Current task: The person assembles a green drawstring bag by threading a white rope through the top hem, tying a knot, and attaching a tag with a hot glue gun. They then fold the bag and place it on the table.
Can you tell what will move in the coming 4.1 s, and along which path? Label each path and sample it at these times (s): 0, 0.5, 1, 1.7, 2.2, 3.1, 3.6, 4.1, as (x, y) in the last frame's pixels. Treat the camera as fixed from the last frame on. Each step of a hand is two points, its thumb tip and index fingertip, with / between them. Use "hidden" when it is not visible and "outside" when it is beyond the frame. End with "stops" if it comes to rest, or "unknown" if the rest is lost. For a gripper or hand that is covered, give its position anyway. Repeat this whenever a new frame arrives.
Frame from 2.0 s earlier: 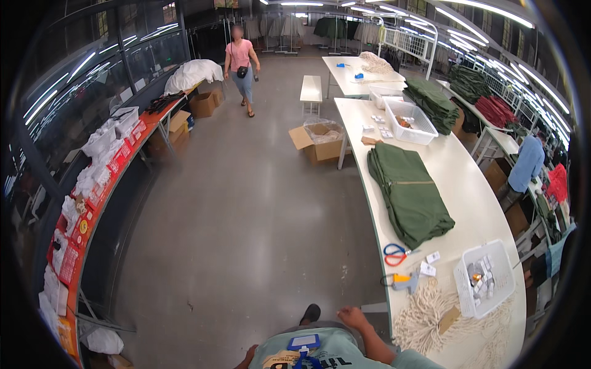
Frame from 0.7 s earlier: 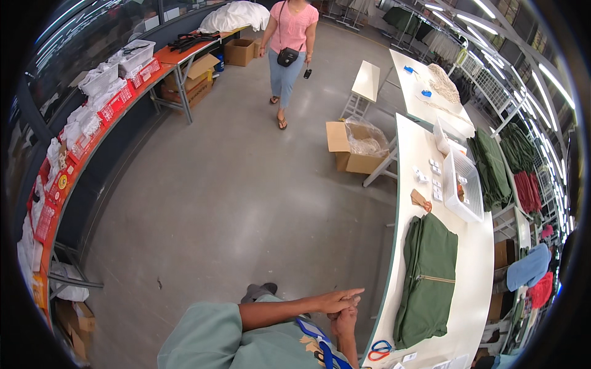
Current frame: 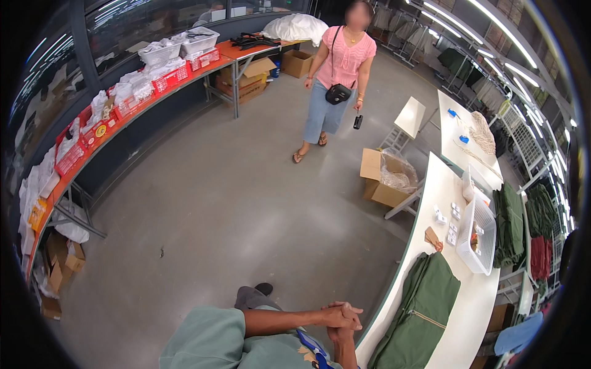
left hand: (357, 314)/(354, 316) (346, 313)/(344, 303) (353, 332)/(383, 305) (346, 336)/(384, 314) (362, 334)/(386, 304) (201, 229)/(183, 216) (240, 274)/(236, 266) (328, 299)/(328, 290)
right hand: (349, 303)/(338, 301) (342, 307)/(329, 309) (362, 312)/(351, 312) (349, 310)/(350, 308) (365, 312)/(364, 315) (369, 309)/(371, 319) (365, 314)/(369, 322) (378, 346)/(371, 353)

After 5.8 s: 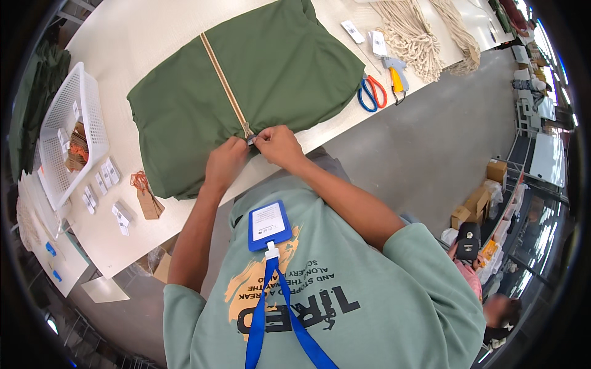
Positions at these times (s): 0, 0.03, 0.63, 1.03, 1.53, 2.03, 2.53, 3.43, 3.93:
left hand: (245, 149)/(243, 147) (244, 150)/(242, 149) (252, 143)/(249, 139) (246, 131)/(249, 133) (250, 131)/(248, 129) (233, 127)/(232, 125) (243, 145)/(236, 138) (285, 172)/(272, 169) (251, 143)/(239, 125)
right hand: (256, 139)/(260, 145) (254, 139)/(259, 145) (259, 131)/(263, 135) (268, 142)/(265, 146) (285, 153)/(283, 158) (508, 177)/(504, 177) (379, 116)/(377, 119) (324, 95)/(321, 85) (303, 123)/(298, 95)

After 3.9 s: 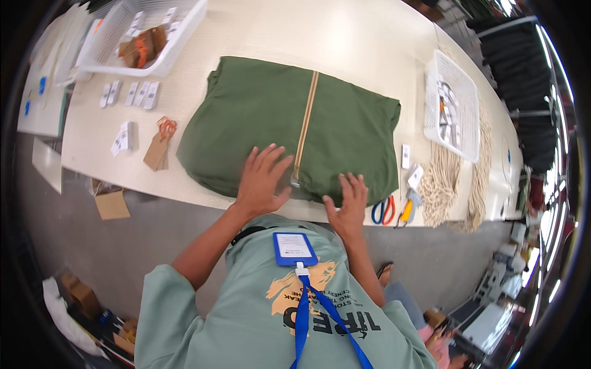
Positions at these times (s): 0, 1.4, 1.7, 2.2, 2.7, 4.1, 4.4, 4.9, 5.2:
brown cardboard tag with orange string: (156, 153) (156, 153) (159, 151) (159, 150) (144, 146) (314, 116) (314, 116) (311, 116) (309, 115)
left hand: (285, 185)/(288, 166) (248, 167)/(243, 146) (166, 161)/(146, 150) (165, 166)/(149, 153) (141, 166)/(132, 136) (286, 178)/(284, 168) (290, 171)/(283, 169) (290, 175)/(285, 170) (287, 176)/(282, 172)
right hand: (328, 198)/(342, 178) (333, 213)/(341, 199) (344, 197)/(351, 179) (276, 203)/(283, 182) (240, 182)/(253, 149) (308, 163)/(308, 167) (308, 161)/(306, 161) (304, 166)/(303, 165) (302, 165)/(300, 165)

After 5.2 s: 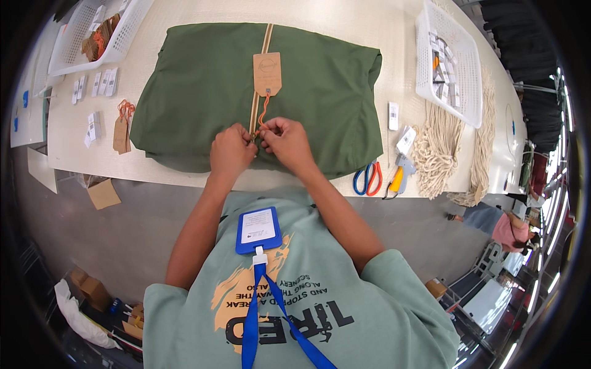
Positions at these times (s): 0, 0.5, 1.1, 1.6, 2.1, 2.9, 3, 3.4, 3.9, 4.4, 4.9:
right hand: (263, 131)/(262, 130) (261, 132)/(261, 131) (261, 137)/(260, 133) (257, 140)/(256, 137) (254, 146)/(259, 141) (255, 139)/(256, 139) (254, 138)/(256, 138) (253, 139)/(254, 137) stops

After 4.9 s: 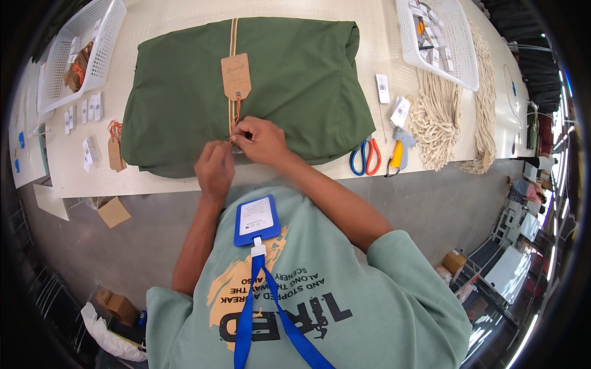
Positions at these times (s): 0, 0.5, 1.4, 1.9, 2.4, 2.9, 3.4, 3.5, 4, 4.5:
brown cardboard tag with orange string: (236, 77) (236, 76) (235, 102) (233, 106) (231, 139) (233, 138) (232, 142) (231, 142) (224, 147) (222, 151)
left hand: (226, 147)/(227, 144) (228, 149)/(229, 145) (223, 160)/(219, 154) (218, 163)/(219, 164) (212, 166)/(216, 168) (209, 171)/(214, 171) (207, 172)/(212, 172) (207, 172)/(212, 171) (197, 154)/(208, 162) (197, 154)/(195, 164)
right hand: (235, 137)/(239, 137) (236, 139)/(239, 139) (234, 110)/(243, 115) (238, 115)/(236, 114) (236, 138)/(230, 137) (235, 138)/(230, 138) (235, 138)/(229, 139) (235, 139)/(230, 139) (237, 142)/(229, 139) (239, 148)/(231, 145)

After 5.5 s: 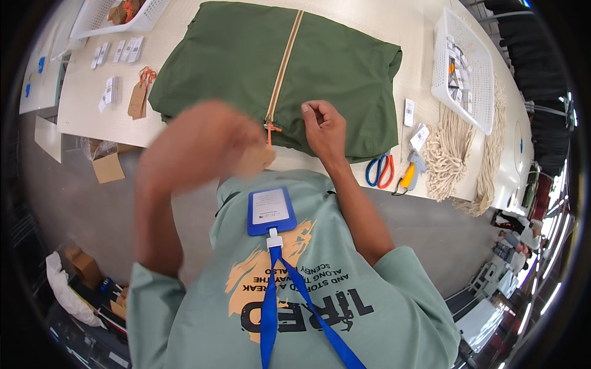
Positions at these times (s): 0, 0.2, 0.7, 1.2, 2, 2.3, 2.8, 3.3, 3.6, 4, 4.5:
brown cardboard tag with orange string: (256, 161) (260, 55) (254, 60) stops
grey and yellow tagging gun: (413, 171) (413, 171) (413, 171) (409, 171) (400, 194) (393, 224) (384, 287) (375, 295) (392, 273) (395, 257) (397, 250)
white barcode label: (409, 112) (409, 112) (409, 112) (409, 112) (398, 109) (399, 109) (410, 96) (394, 174) (404, 207) (402, 223) (407, 226)
left hand: (238, 144)/(254, 133) outside (257, 129)/(259, 121) (281, 113)/(284, 107) (396, 101)/(391, 93) (397, 97)/(393, 94) (412, 84)/(411, 86) (405, 167)/(413, 165) (411, 193)/(414, 184) (408, 208)/(409, 199) (410, 214)/(413, 203)
right hand: (305, 105)/(305, 107) (326, 111)/(326, 112) (308, 128)/(307, 124) (403, 176)/(414, 182) (397, 190)/(403, 199) (392, 225)/(392, 221) (383, 288)/(387, 275) (380, 319)/(397, 273) (407, 283)/(407, 242) (416, 255)/(403, 227) (418, 246)/(402, 220)

